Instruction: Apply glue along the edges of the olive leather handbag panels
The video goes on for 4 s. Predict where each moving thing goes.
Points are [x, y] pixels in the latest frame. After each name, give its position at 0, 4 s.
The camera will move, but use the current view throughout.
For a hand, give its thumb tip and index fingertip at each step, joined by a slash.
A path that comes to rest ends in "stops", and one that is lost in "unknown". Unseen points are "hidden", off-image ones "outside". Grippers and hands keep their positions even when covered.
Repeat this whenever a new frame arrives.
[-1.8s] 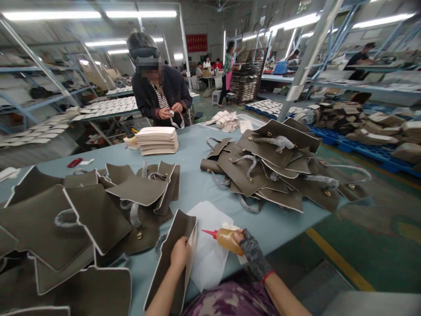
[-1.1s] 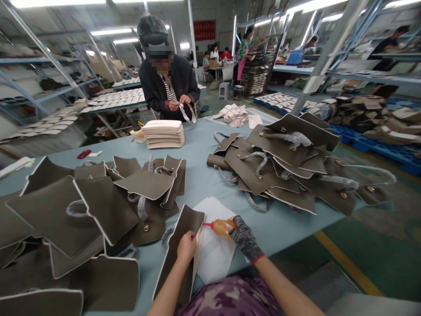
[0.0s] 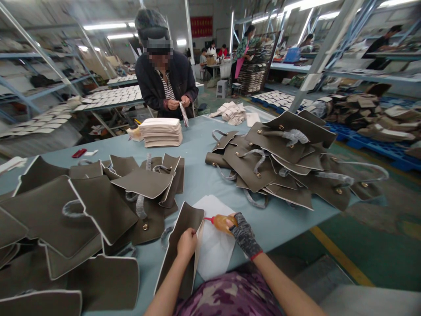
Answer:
glue bottle with red nozzle: [222, 224] [266, 210]
olive leather handbag panel: [179, 250] [138, 249]
translucent white sheet: [214, 239] [214, 222]
left hand: [194, 236]/[197, 235] [204, 231]/[201, 224]
right hand: [228, 221]/[230, 219] [263, 206]/[264, 217]

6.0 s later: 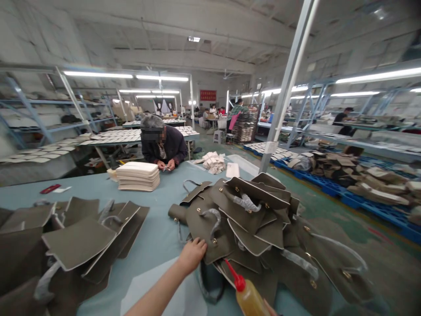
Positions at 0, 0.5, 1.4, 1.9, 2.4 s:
olive leather handbag panel: hidden [133, 231] outside stops

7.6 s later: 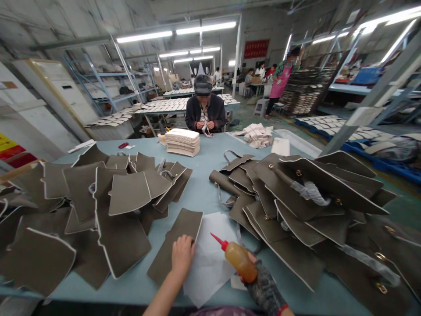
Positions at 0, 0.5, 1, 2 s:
glue bottle with red nozzle: [239, 260] [232, 259] [225, 253] [220, 241]
left hand: [192, 242]/[191, 240] [193, 253]/[194, 250] [189, 250]/[193, 250] [188, 248]/[194, 247]
right hand: [247, 253]/[243, 254] [241, 251]/[241, 253] [231, 247]/[232, 249] [225, 235]/[228, 233]

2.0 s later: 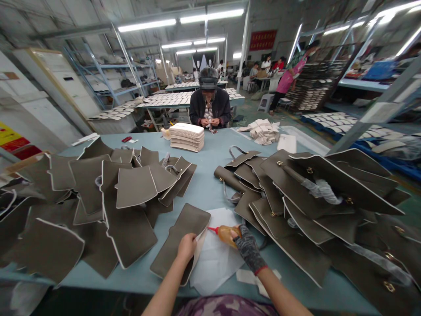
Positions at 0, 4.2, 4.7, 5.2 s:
glue bottle with red nozzle: [226, 235] [268, 257] [285, 282] [260, 282]
olive leather handbag panel: [180, 241] [195, 240] stops
left hand: [193, 241]/[199, 240] [193, 253]/[197, 225] [194, 247]/[196, 222] [194, 249]/[194, 223]
right hand: [232, 230]/[235, 228] [280, 260]/[267, 257] [298, 296]/[285, 275] [271, 291]/[259, 276]

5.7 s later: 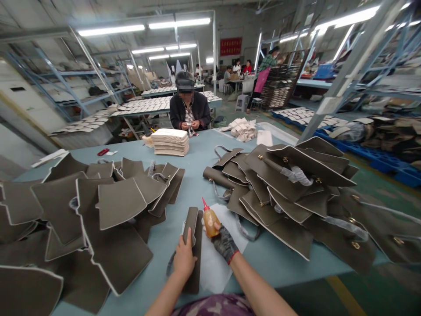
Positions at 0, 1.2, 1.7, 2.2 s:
glue bottle with red nozzle: [210, 222] hidden hidden [229, 230]
olive leather handbag panel: [191, 246] [175, 235] [116, 208] [98, 198]
left hand: [192, 259]/[189, 230] [163, 238]/[162, 219] [103, 213]/[99, 205] [84, 193]/[79, 188]

